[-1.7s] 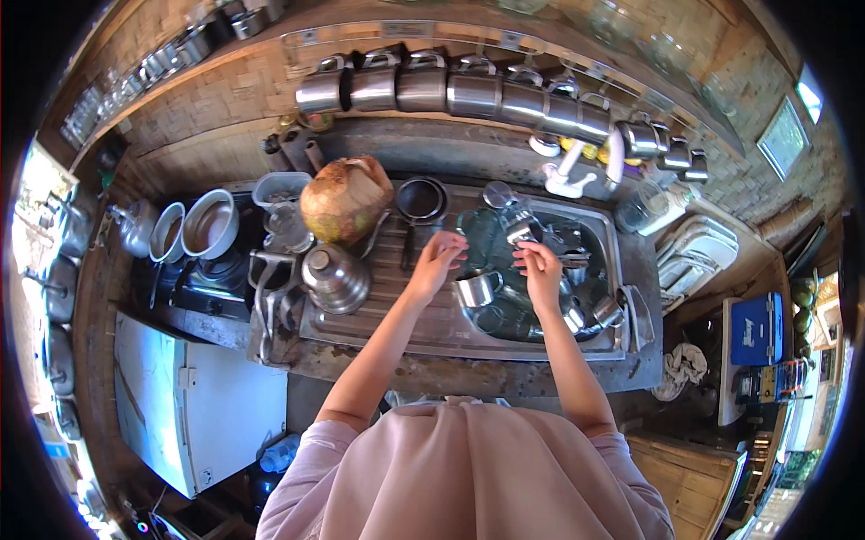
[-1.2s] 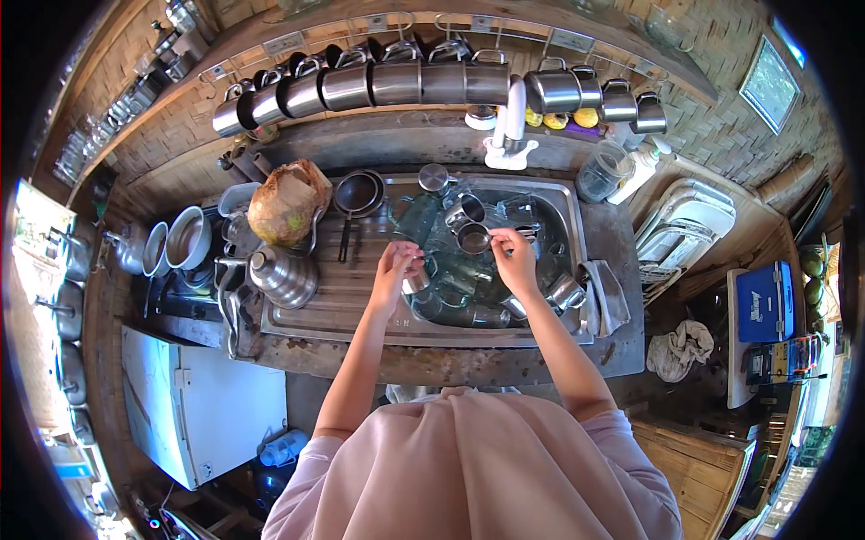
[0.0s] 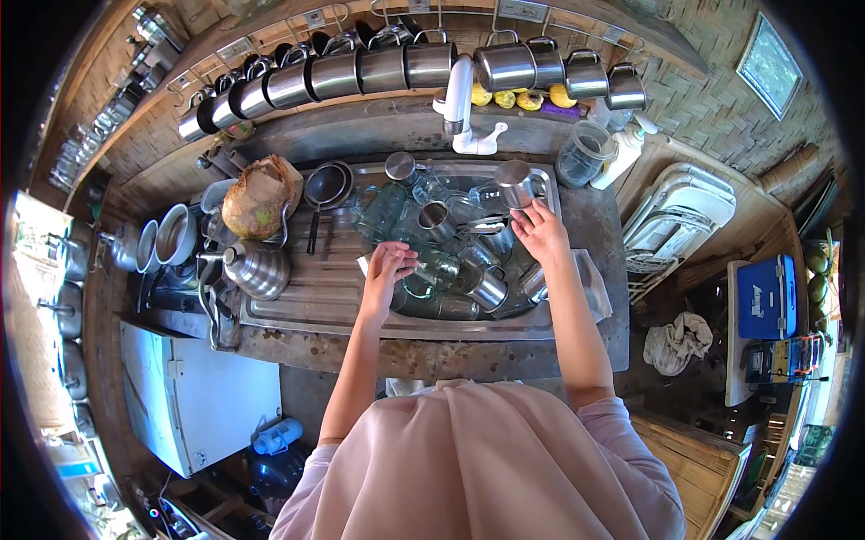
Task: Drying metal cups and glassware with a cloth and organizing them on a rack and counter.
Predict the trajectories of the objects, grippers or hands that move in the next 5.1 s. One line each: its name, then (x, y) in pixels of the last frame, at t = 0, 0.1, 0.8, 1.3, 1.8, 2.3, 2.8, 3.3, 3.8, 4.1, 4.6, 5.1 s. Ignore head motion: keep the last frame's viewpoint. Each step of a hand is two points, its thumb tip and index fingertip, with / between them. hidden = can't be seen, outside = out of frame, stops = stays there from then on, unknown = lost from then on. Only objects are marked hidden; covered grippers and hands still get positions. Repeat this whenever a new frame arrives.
stainless steel mug: (515, 184) (527, 189) (511, 258) (523, 255) (520, 260) (526, 263) (524, 251) (535, 260) (530, 259) (539, 274) (530, 257) (539, 263)
gray-beige drying cloth: (592, 283) (592, 283) (592, 283) (575, 283) (583, 265) (547, 256) (556, 247) (555, 240) (566, 245) (560, 247) (578, 258) (585, 256)
left hand: (399, 252)/(404, 249) (403, 255)/(408, 250) (488, 262)/(482, 251) (505, 255)/(504, 262) (494, 253)/(494, 265) (522, 266)/(516, 272) (526, 273)/(522, 280) (515, 272)/(512, 286) (520, 276)/(512, 290) (496, 267)/(506, 269) (526, 261)/(516, 236) (505, 250)/(522, 238)
right hand: (534, 200)/(527, 200) (540, 206)/(532, 205) (519, 248)/(516, 245) (569, 273)/(579, 262) (585, 262)/(590, 247) (537, 264)/(562, 236) (547, 251)/(561, 231) (558, 233)/(544, 233) (559, 246)/(554, 233) (570, 251)/(534, 244) (575, 262)/(569, 244) (585, 252)/(568, 242)

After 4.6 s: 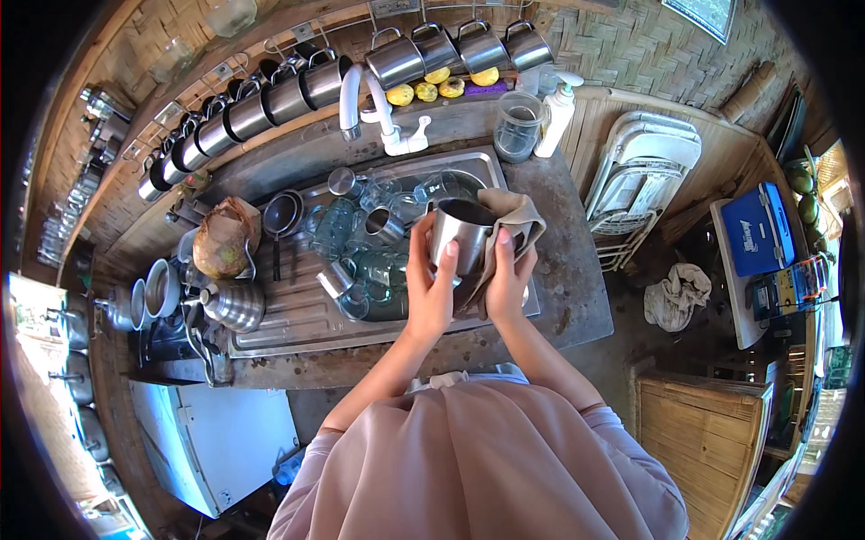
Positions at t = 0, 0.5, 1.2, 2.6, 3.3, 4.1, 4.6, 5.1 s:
stainless steel mug: (459, 236) (473, 241) (455, 242) (518, 243) (443, 221) (526, 50) (515, 56) (536, 56)
gray-beige drying cloth: (510, 227) (519, 223) (505, 224) (540, 258) stops
left hand: (450, 241)/(442, 219) (430, 235)/(453, 220) (459, 254)/(453, 227) (522, 253)/(509, 223) (409, 188)/(455, 200) (528, 68)/(516, 32) (516, 78)/(505, 46) (416, 161)/(420, 146)
right hand: (506, 232)/(504, 215) (519, 219)/(504, 214) (487, 228)/(497, 210) (553, 240)/(552, 234) (481, 238)/(475, 202) (544, 33)/(549, 34) (531, 38)/(536, 39) (522, 114)/(544, 93)

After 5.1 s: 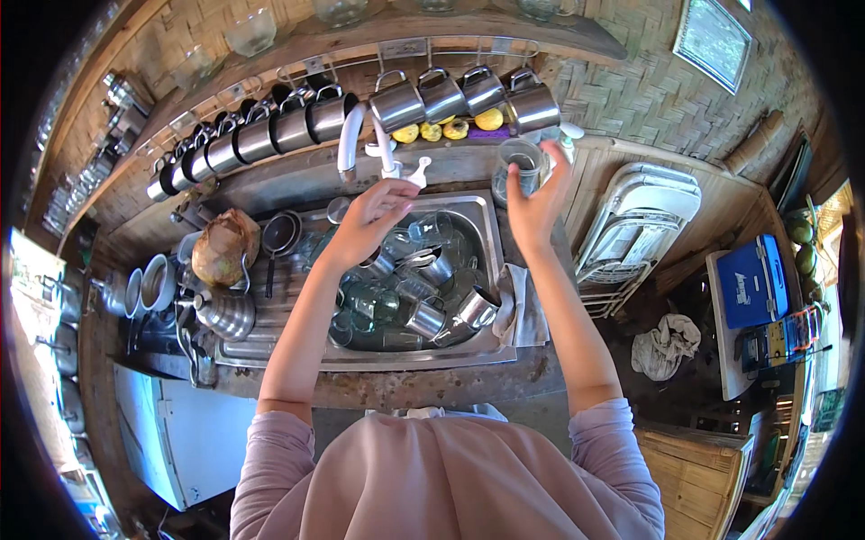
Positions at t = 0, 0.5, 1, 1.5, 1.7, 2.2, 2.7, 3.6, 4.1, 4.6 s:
stainless steel mug: (378, 263) (370, 257) (384, 264) (457, 250) (479, 248) (481, 236) (474, 268) (440, 269) (452, 274) (445, 286)
gray-beige drying cloth: (518, 306) (518, 306) (518, 306) (518, 306) (518, 306) (518, 306) (518, 306) (535, 278) (465, 275) (452, 284)
left hand: (406, 205)/(413, 191) (324, 271)/(329, 261) (330, 288)/(338, 281) (341, 286)/(349, 279) (345, 288)/(354, 281) (348, 298)/(358, 291) (409, 291)/(422, 291) (417, 280)/(426, 279) (443, 288)/(450, 289) (430, 298)/(437, 296)
right hand: (515, 166)/(538, 147) (382, 268)/(376, 260) (398, 266)/(394, 264) (468, 242)/(465, 239) (469, 230)/(467, 232) (477, 219)/(471, 223) (487, 239)/(477, 242) (533, 283)/(544, 271) (459, 279)/(473, 261) (446, 288)/(457, 275)

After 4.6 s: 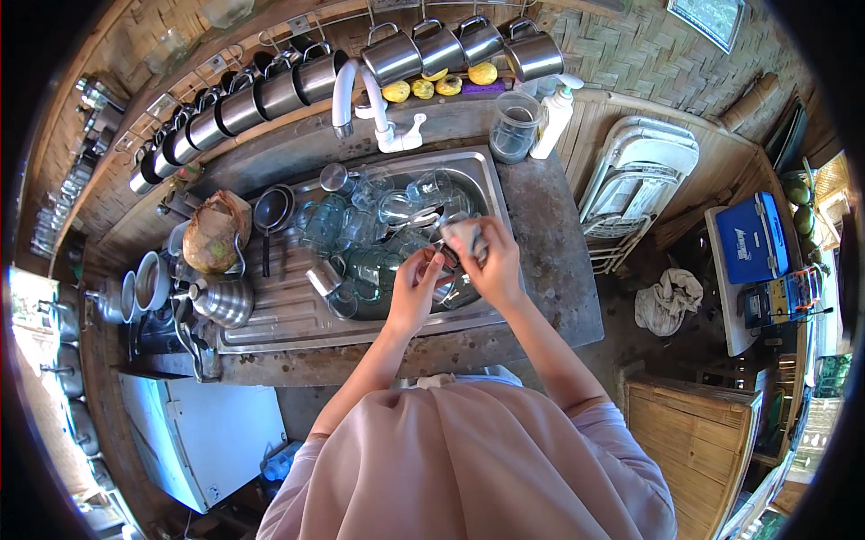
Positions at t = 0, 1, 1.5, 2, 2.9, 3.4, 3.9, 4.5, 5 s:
stainless steel mug: (454, 243) (421, 269) (448, 264) (469, 274) (487, 183) (489, 45) (482, 49) stops
stainless steel mug: (439, 227) (439, 227) (439, 227) (439, 227) (439, 227) (439, 227) (439, 227) (442, 228) (457, 221)
gray-beige drying cloth: (465, 238) (454, 249) (484, 254) (545, 252) (536, 269) stops
left hand: (438, 257)/(446, 255) (413, 253)/(432, 235) (424, 249)/(441, 237) (440, 246)/(446, 257) (469, 172)/(464, 164) (470, 85)/(450, 61) (462, 109)/(451, 86) (385, 226)/(386, 217) (370, 247)/(375, 238)
right hand: (456, 245)/(466, 230) (461, 236)/(456, 226) (479, 240)/(483, 231) (543, 229)/(562, 225) (487, 205)/(508, 169) (487, 50)/(510, 76) (482, 59)/(500, 77) (447, 225)/(446, 209) (466, 227)/(464, 221)

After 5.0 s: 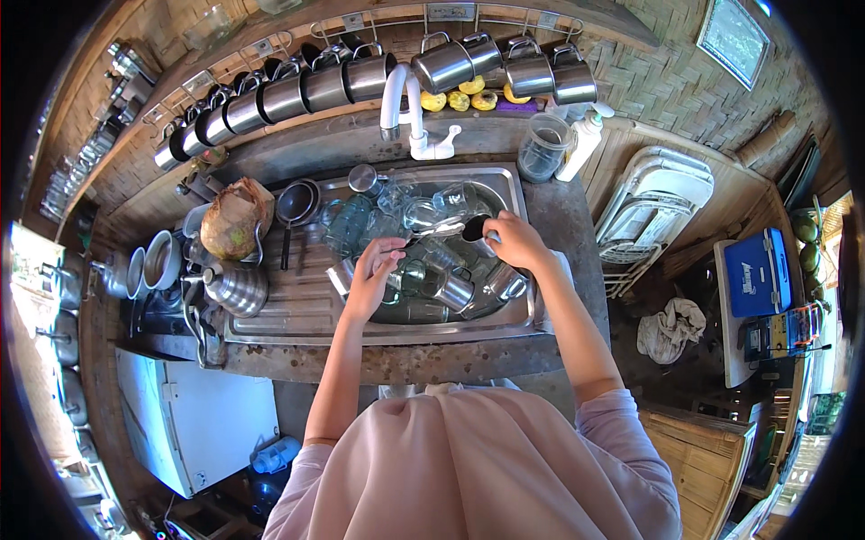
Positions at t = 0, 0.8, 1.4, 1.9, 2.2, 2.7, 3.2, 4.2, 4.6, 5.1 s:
stainless steel mug: (481, 234) (470, 246) (506, 267) (485, 257) (506, 265) (498, 269) (482, 256) (469, 283) (460, 285) (459, 287)
gray-beige drying cloth: (556, 283) (556, 283) (560, 281) (569, 255) (528, 259) (511, 261) (500, 278) (500, 276) (485, 286) (485, 287)
left hand: (397, 251)/(401, 243) (407, 247)/(420, 245) (487, 261)/(476, 261) (464, 254)/(457, 251) (489, 263)/(482, 256) (476, 263)/(463, 258) (458, 262)/(442, 257) (439, 238)/(450, 243) (436, 240)/(445, 250) (437, 240)/(458, 250)
right hand: (489, 240)/(487, 234) (499, 248)/(492, 251) (539, 257)/(546, 246) (566, 261)/(577, 240) (516, 263)/(532, 235) (499, 257)/(522, 241) (524, 227)/(503, 235) (518, 243)/(498, 244) (511, 245)/(485, 249) (503, 245)/(482, 248)

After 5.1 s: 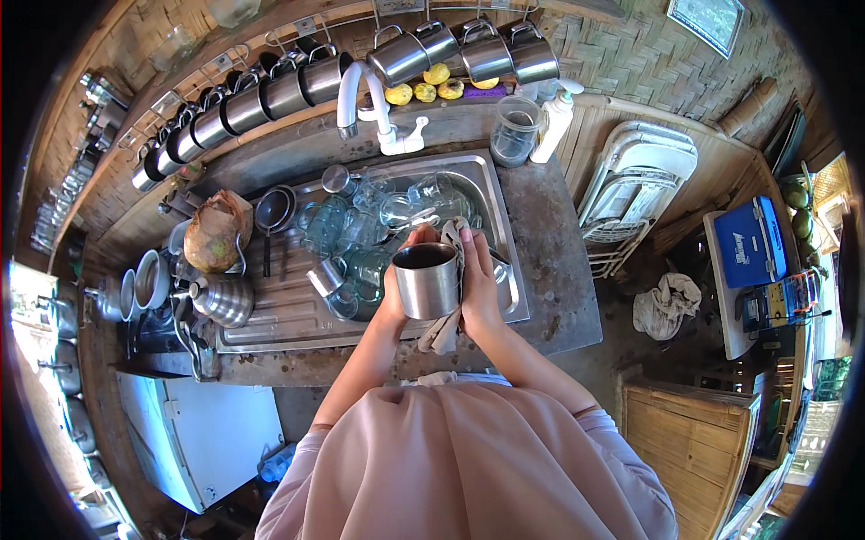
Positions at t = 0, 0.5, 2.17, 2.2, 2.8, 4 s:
stainless steel mug: (427, 279) (433, 281) (453, 166) (449, 156) (434, 54) (439, 61)
gray-beige drying cloth: (453, 277) (465, 243) (550, 258) stops
left hand: (408, 233)/(430, 242) (423, 251)/(452, 240) (451, 183)/(426, 156) (444, 173)/(415, 145) (435, 104)/(407, 61) (400, 239)/(397, 217)
right hand: (472, 232)/(452, 237) (461, 241)/(467, 236) (463, 201)/(471, 155) (458, 184)/(467, 143) (441, 60)/(440, 67) (493, 269)/(496, 263)

